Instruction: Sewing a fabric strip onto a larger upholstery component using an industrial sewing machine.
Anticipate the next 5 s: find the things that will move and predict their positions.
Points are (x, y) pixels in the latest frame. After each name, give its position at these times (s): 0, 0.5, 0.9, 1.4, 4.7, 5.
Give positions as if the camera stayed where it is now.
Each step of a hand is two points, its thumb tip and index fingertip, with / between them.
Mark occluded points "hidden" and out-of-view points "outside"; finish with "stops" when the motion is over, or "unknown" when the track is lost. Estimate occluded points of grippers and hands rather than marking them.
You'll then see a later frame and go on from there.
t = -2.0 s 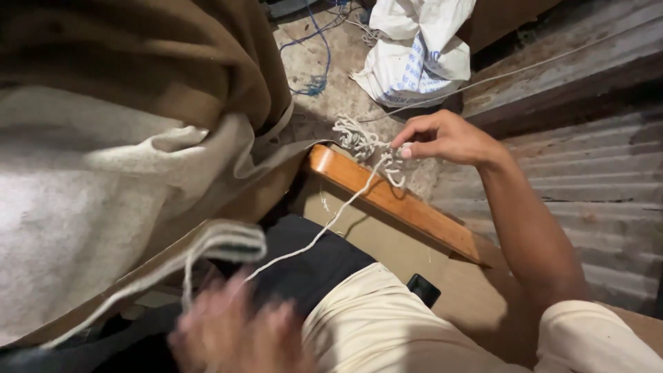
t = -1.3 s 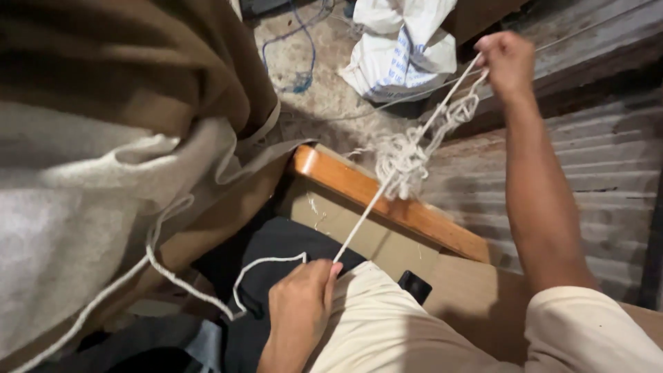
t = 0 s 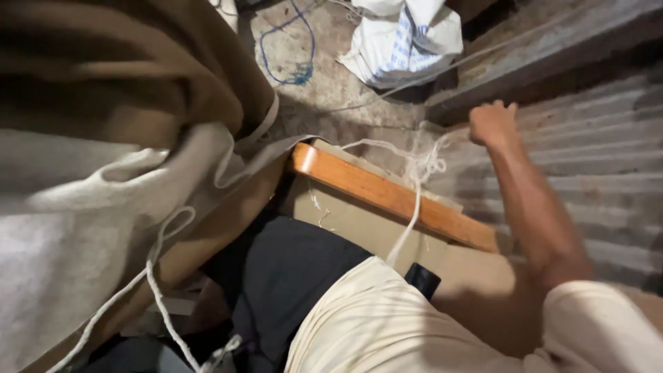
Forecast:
white piping cord: (418, 186) outside (241, 277) (263, 303) (262, 360) (262, 360)
gray fabric strip: (176, 361) (176, 361) (176, 361) (176, 361) (123, 360) (119, 366)
right hand: (453, 124)/(449, 103) (415, 209)/(404, 212) (396, 193)/(382, 175) (354, 263)/(351, 256) outside/(109, 370) outside

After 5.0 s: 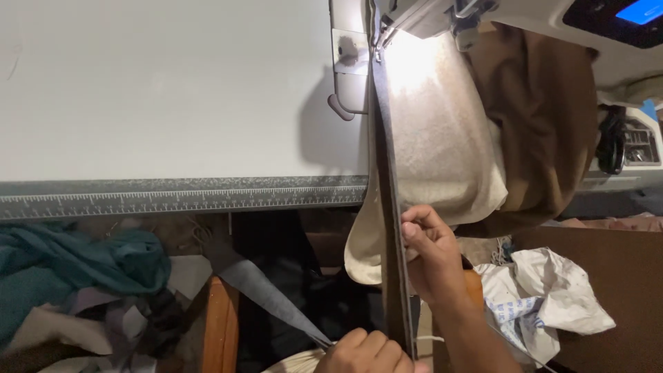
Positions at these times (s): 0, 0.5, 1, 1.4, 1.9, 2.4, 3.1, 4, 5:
gray fabric strip: (395, 223) (386, 210) (389, 194) (379, 181) (390, 170) (387, 171) (394, 160) (394, 150) (406, 137)
beige and brown upholstery cover: (477, 135) (477, 135) (477, 135) (494, 135) (473, 120) (479, 116) (483, 130) (481, 128) (500, 145)
left hand: (423, 361)/(385, 368) (366, 247)/(370, 231) (386, 219)/(398, 199) (377, 195)/(383, 180) (395, 214)/(397, 194) (392, 212)/(395, 194) (378, 3)/outside (372, 19)/outside outside
right hand: (408, 225)/(407, 218) (394, 235)/(403, 228) (395, 238)/(401, 230) (401, 189)/(408, 149) (413, 174)/(410, 154) (417, 169)/(410, 147) (409, 181)/(395, 163) (409, 173)/(396, 149) (421, 115)/(400, 90)

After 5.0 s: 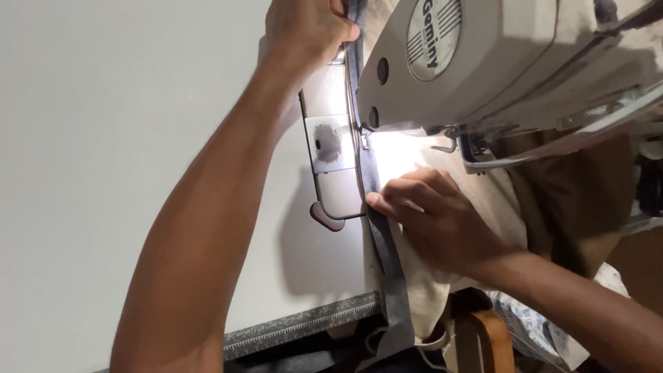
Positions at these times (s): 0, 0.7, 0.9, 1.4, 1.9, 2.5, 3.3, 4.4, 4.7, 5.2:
gray fabric strip: (381, 233) (388, 248) (389, 246) (386, 262) (357, 296) (357, 296) (383, 371) (361, 358) (367, 363) (364, 342)
beige and brown upholstery cover: (492, 212) (481, 248) (479, 241) (477, 184) (463, 195) (469, 199) (473, 229) (468, 204) stops
left hand: (356, 29)/(342, 25) outside/(336, 13) outside outside (295, 110)/(251, 53) (327, 371)/(294, 349) outside outside outside (360, 368)/(364, 350)
right hand: (397, 213)/(368, 195) (398, 187)/(363, 169) (398, 192)/(367, 171) (522, 105)/(543, 65) (487, 158)/(492, 141) (429, 316)/(446, 287) outside (383, 336)/(387, 323) (384, 347)/(398, 331) (383, 368)/(403, 349)

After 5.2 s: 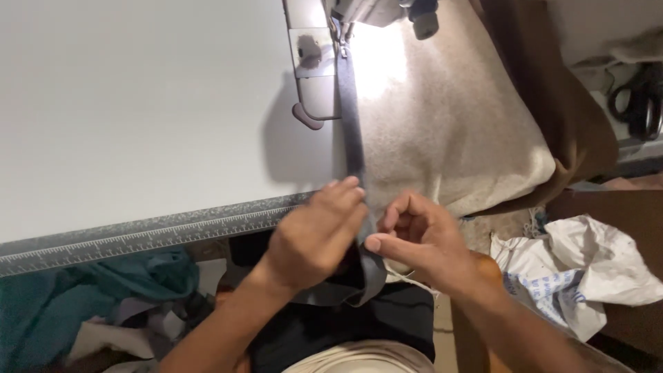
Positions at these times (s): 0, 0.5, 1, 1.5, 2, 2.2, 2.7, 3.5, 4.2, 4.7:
gray fabric strip: (356, 176) (351, 170) (353, 170) (353, 165) (360, 163) (363, 162) (368, 155) (365, 143) (380, 156) (373, 170)
beige and brown upholstery cover: (477, 114) (467, 119) (462, 113) (464, 109) (470, 115) (474, 120) (476, 125) (475, 130) (492, 136) (505, 148)
left hand: (355, 218)/(358, 200) (352, 218)/(356, 201) (360, 225)/(361, 205) (360, 225)/(362, 203) (347, 211)/(353, 191) (313, 15)/(300, 13) outside (341, 1)/outside outside outside
right hand: (379, 238)/(399, 224) (364, 203)/(363, 169) (379, 193)/(371, 170) (378, 193)/(371, 168) (376, 181)/(362, 168) (380, 187)/(364, 172) (383, 181)/(367, 166) (378, 170)/(364, 148) (391, 128)/(365, 102) (385, 103)/(357, 78)

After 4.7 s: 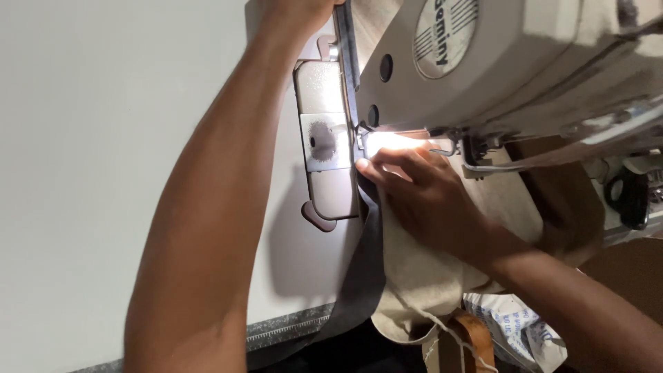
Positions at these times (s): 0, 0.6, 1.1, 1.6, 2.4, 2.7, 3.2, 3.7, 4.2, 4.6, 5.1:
white piping cord: (440, 326) (411, 295) outside (410, 365) (406, 358) stops
gray fabric strip: (368, 243) (327, 284) (327, 284) (327, 284) (327, 284) (327, 284) (270, 326) outside (326, 364) (341, 354) (359, 340)
beige and brown upholstery cover: (492, 207) (477, 219) (438, 236) (404, 228) (440, 225) (471, 244) (438, 264) stops
left hand: outside (356, 230)/(353, 203) outside (362, 360)/(361, 347) (343, 370)/(324, 362) outside outside/(235, 368) outside outside outside outside
right hand: (387, 186)/(361, 164) (455, 299)/(458, 281) outside outside outside/(462, 354) (490, 266)/(522, 229) (399, 363)/(414, 348) (413, 356)/(423, 339) outside outside outside/(363, 369)

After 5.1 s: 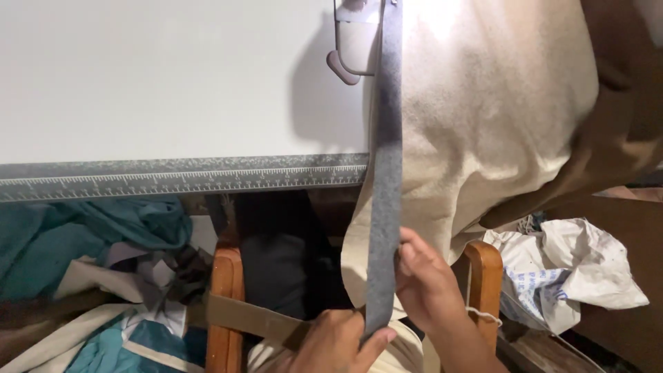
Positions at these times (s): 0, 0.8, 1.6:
gray fabric strip: (385, 207) (376, 174) (383, 162)
left hand: (389, 334)/(375, 332) (384, 264)/(359, 269) (368, 192)/(363, 175)
right hand: (415, 247)/(386, 231) (390, 248)/(381, 230) (388, 198)/(408, 193)

